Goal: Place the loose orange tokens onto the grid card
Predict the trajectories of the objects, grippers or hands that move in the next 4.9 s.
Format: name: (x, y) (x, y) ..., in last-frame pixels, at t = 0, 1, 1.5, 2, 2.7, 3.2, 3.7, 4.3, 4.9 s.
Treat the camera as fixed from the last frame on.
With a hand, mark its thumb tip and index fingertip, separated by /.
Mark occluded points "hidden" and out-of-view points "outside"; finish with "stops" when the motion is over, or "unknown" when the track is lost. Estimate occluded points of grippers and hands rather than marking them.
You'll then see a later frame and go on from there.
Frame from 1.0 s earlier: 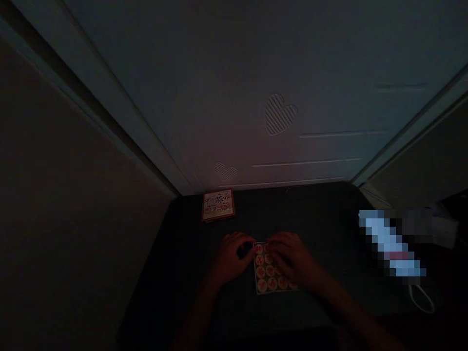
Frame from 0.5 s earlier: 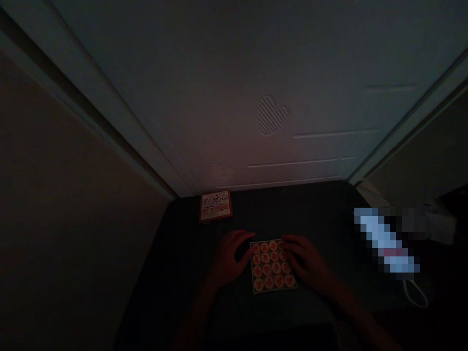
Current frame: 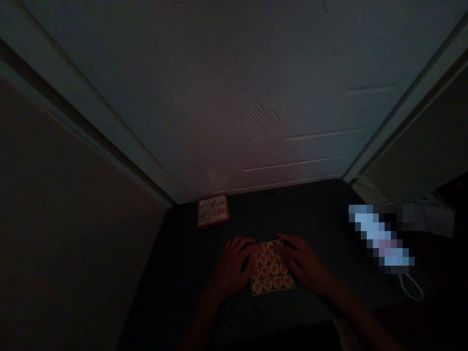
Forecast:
square tray of orange tokens: (271, 267) (271, 267) (274, 253) (277, 245) (290, 248) stops
printed square box lid: (214, 212) (214, 212) (214, 212) (214, 212) (214, 212) (213, 208) (214, 213) (302, 254) (289, 274)
left hand: (254, 258)/(261, 249) (254, 308)/(244, 262) (260, 275)/(253, 246) (260, 265)/(253, 238) (235, 257)/(236, 248) (230, 216)/(217, 204) (184, 223)/(205, 209) (312, 304)/(298, 272) (266, 267)/(266, 254)
right hand: (287, 259)/(274, 248) (293, 292)/(292, 252) (289, 269)/(288, 241) (287, 260)/(289, 233) (305, 256)/(300, 241) (306, 255)/(300, 240) (306, 255)/(301, 241) (314, 246)/(316, 222) (305, 268)/(303, 236)

